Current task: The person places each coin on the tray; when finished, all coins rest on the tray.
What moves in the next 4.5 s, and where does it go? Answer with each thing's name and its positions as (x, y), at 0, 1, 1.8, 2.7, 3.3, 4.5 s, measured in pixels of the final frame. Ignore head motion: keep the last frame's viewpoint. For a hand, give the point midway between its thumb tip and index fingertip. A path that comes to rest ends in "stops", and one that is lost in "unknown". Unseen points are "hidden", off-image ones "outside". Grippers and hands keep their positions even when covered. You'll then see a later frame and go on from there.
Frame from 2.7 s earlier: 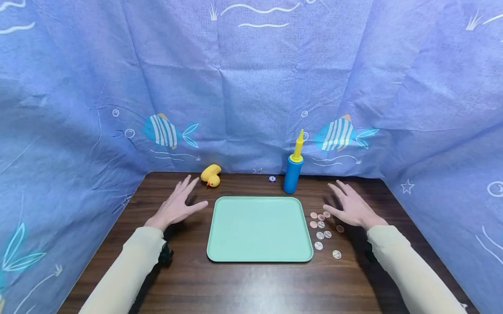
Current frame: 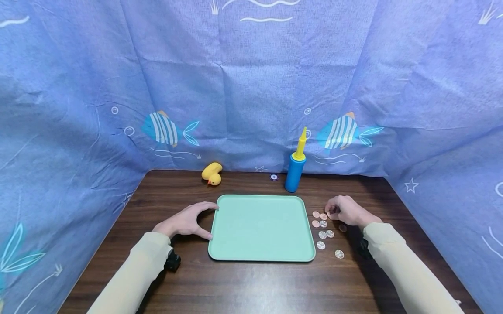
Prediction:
copper coin: (329, 214) (312, 210) (272, 210) (246, 212) hidden (244, 209)
right hand: (331, 216) (312, 212) (273, 211) (245, 214) (242, 211) (293, 209)

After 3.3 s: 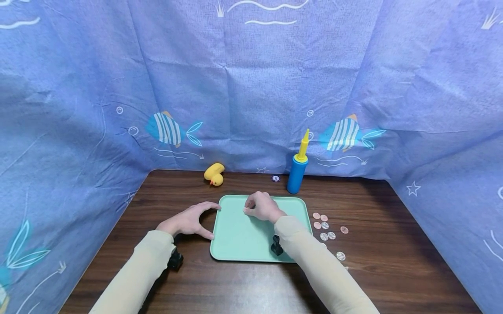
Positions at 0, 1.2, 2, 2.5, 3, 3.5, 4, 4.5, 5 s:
right hand: (244, 212) (295, 210) (317, 217) stops

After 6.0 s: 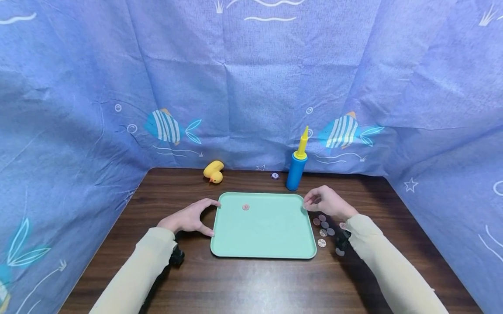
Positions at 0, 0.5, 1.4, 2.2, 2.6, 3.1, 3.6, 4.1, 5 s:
copper coin: (305, 207) (283, 207) (263, 208) stops
right hand: (306, 208) (285, 209) (264, 209) (259, 210) (262, 208) (278, 209) (302, 205) (321, 217) (322, 216)

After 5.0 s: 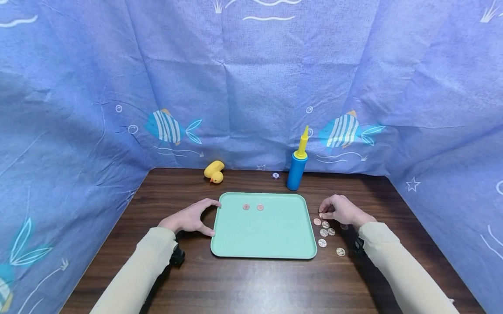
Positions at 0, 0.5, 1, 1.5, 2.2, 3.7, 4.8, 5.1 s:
copper coin: (321, 215) (321, 215) (320, 215) (320, 215) (320, 215) (321, 213) (302, 207) (286, 206)
right hand: (322, 216) (322, 216) (322, 216) (322, 217) (322, 218) (325, 215) (301, 209) (287, 208)

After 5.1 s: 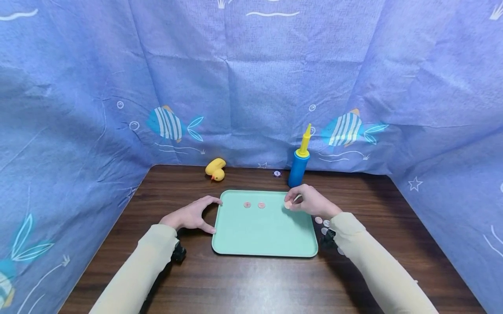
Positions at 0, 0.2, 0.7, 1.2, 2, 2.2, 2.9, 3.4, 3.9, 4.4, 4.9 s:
copper coin: (288, 205) (281, 206) (275, 206) stops
right hand: (288, 207) (281, 207) (276, 210) (275, 209) (274, 208) (275, 207) (296, 207) (313, 214) (318, 223) stops

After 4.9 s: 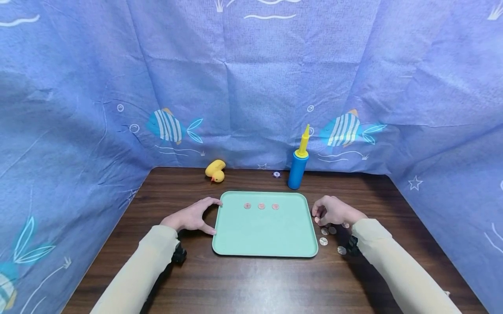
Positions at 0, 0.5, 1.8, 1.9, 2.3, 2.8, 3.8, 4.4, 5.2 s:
copper coin: (317, 220) (317, 220) (317, 219) (317, 219) (318, 219) (319, 218) (284, 209) (256, 214) (253, 219)
right hand: (318, 222) (319, 224) (319, 223) (319, 223) (320, 223) (321, 221) (284, 211) (256, 217) (251, 220)

